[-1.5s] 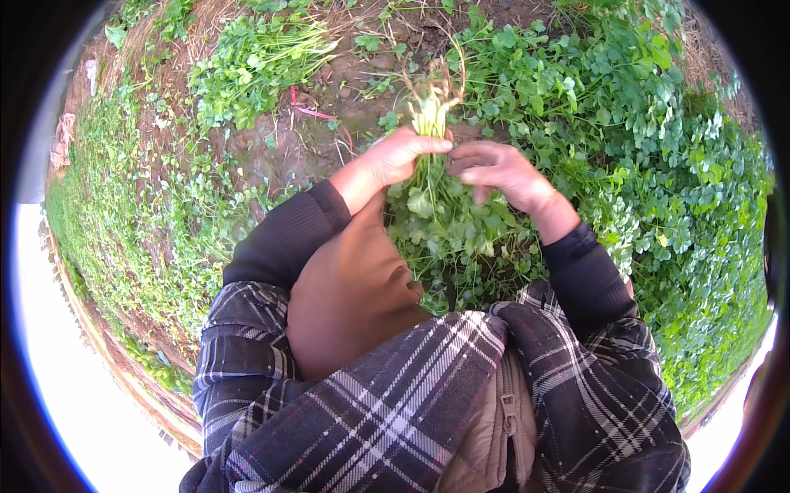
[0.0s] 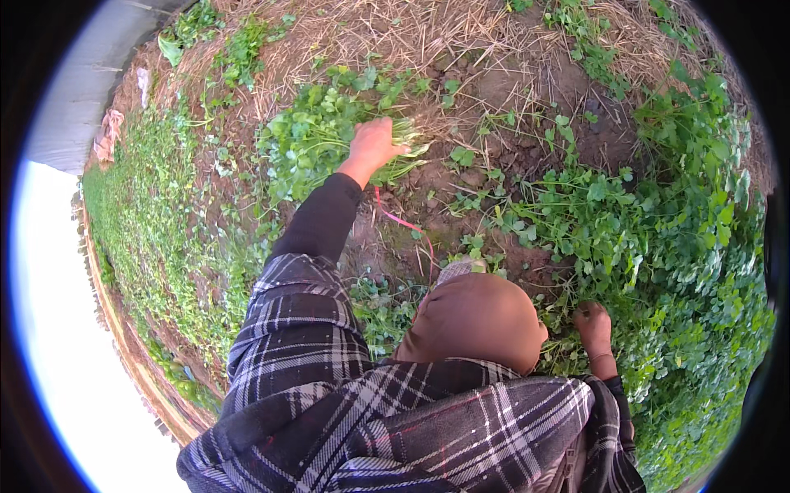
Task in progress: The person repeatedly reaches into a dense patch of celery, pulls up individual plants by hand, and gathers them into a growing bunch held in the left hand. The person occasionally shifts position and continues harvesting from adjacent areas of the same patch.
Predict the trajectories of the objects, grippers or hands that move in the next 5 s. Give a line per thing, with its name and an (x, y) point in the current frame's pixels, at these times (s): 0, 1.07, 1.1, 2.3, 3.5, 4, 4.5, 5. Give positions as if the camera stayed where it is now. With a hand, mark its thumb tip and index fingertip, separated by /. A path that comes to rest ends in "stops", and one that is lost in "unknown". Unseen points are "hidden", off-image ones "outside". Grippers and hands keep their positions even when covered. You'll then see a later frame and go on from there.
leafy celery bunch with roots: (352, 138) (440, 81) (454, 83) hidden hidden hidden hidden hidden
leafy celery bunch with roots: hidden hidden hidden (586, 219) (605, 189) (561, 202) (543, 198) (554, 195)
left hand: (404, 148)/(386, 127) (455, 88)/(454, 70) (468, 86)/(468, 70) (577, 223)/(580, 211) (557, 150)/(552, 157) (557, 166)/(555, 174) (523, 136)/(522, 145) (523, 136)/(524, 143)
right hand: (577, 315)/(581, 308) (593, 127)/(598, 123) (590, 155)/(595, 153) (592, 177)/(590, 177) (613, 154)/(616, 157) (551, 154)/(555, 157) (535, 151)/(539, 153) (537, 150)/(543, 152)

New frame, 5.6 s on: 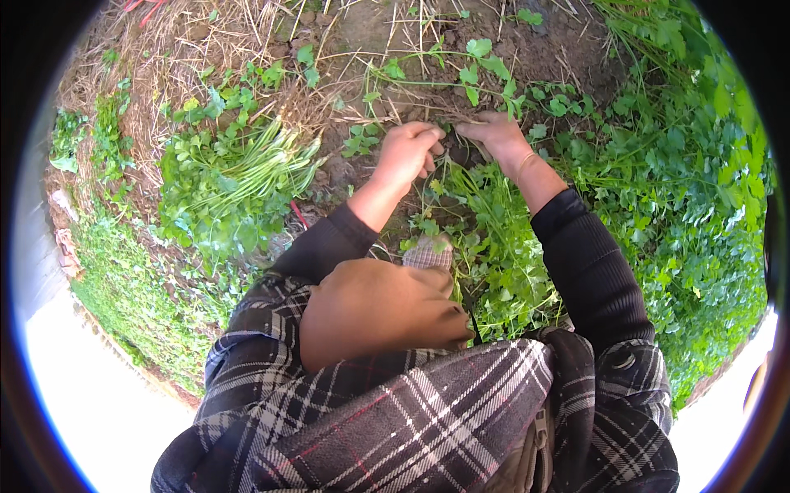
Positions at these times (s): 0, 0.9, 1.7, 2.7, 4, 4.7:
leafy celery bunch with roots: (499, 195) (544, 181) (478, 216) (619, 187) (694, 170) (596, 172)
left hand: (435, 131)/(440, 134) (451, 163)/(442, 161) (432, 181)/(427, 178) (619, 150)/(610, 143) (696, 161)/(707, 110) (619, 120)/(621, 103)
right hand: (455, 128)/(463, 123) (530, 134)/(534, 132) (457, 166)/(464, 164) (638, 126)/(626, 113) (749, 200)/(747, 176) (654, 155)/(643, 124)

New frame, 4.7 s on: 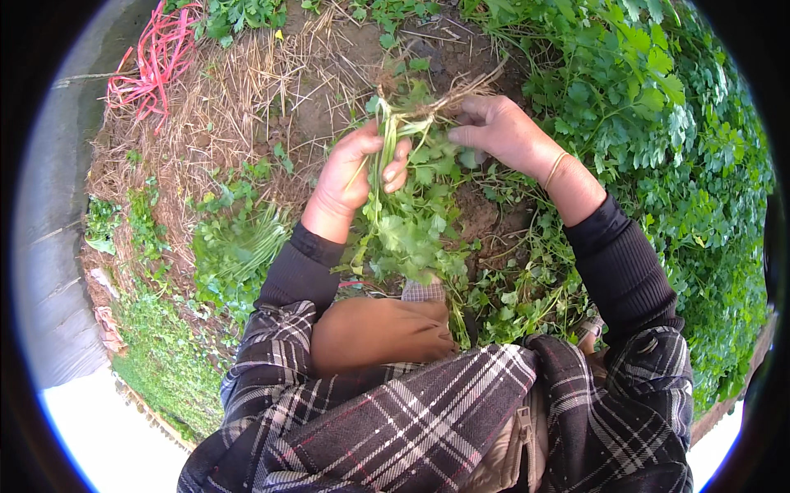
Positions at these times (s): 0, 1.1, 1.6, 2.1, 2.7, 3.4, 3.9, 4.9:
leafy celery bunch with roots: (397, 173) (378, 179) (381, 204) (386, 177) (404, 182) (412, 184) (405, 194) (403, 194)
left hand: (377, 135)/(404, 115) (353, 155)/(376, 140) (369, 165)/(393, 171) (368, 132)/(392, 132) (378, 120)/(377, 112) (431, 168)/(427, 145) (423, 170)/(421, 160) (431, 172)/(424, 136)
right hand: (452, 132)/(445, 115) (464, 99)/(466, 85) (447, 100)/(444, 88) (429, 139)/(427, 134) (416, 124)/(423, 127) (449, 114)/(457, 117) (475, 104)/(484, 84) (413, 134)/(416, 134)

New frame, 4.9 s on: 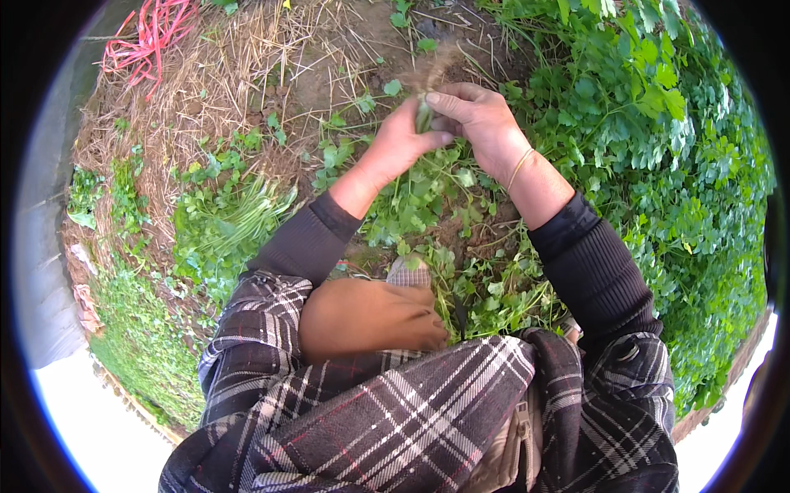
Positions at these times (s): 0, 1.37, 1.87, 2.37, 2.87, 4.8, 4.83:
leafy celery bunch with roots: (417, 158) (400, 183) (90, 286) (207, 269) (207, 250) hidden hidden
left hand: (450, 136)/(443, 102) (443, 154)/(425, 147) unknown
right hand: (438, 94)/(437, 97) (482, 117)/(495, 105) (627, 123)/(591, 108) (462, 273)/(462, 261) (443, 262)/(446, 254) (483, 174)/(485, 175) (483, 175)/(485, 175)

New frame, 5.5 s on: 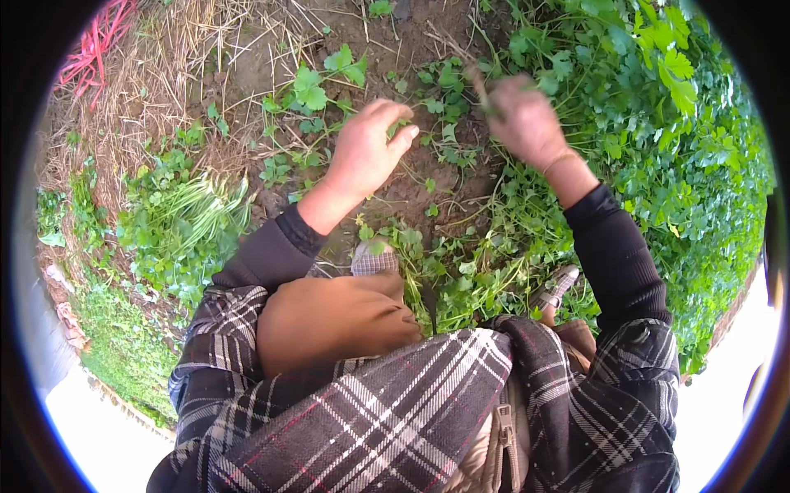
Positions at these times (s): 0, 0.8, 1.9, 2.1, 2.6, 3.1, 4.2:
leafy celery bunch with roots: (543, 133) (559, 154) (570, 163) (565, 160) hidden hidden (683, 370)
left hand: (419, 128)/(410, 112) (420, 138)/(417, 133) (419, 143)/(414, 136) (398, 122)/(396, 113) unknown
right hand: (497, 122)/(497, 115) (506, 148)/(503, 139) (523, 148)/(533, 137) (538, 134)/(526, 126) unknown

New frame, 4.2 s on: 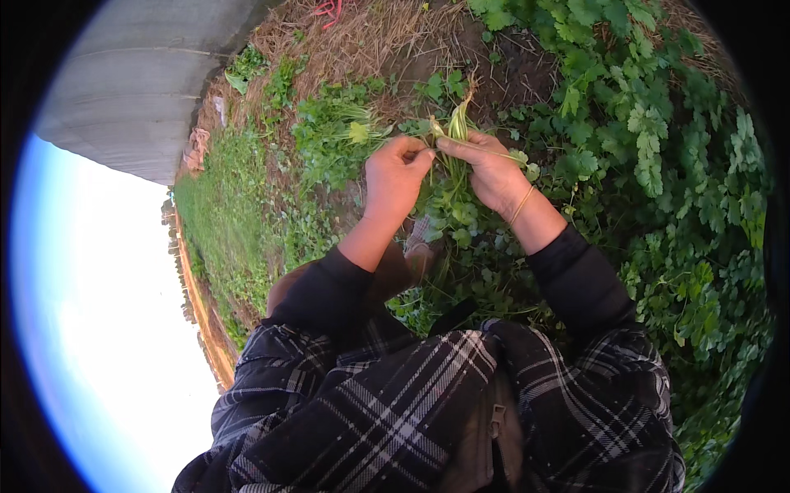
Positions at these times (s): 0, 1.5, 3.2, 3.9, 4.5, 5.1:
leafy celery bunch with roots: (454, 173) (419, 209) (395, 215) (379, 219) (382, 221) (400, 221)
left hand: (429, 152)/(426, 152) (416, 190)/(414, 181) (406, 213)/(414, 192) (413, 219)/(401, 205) (414, 225)/(406, 211) (420, 213)/(425, 185)
right hand: (441, 140)/(434, 137) (425, 173)/(420, 168) (433, 199)/(434, 193) (446, 162)/(448, 159) (453, 160)/(457, 168) (428, 181)/(420, 175)

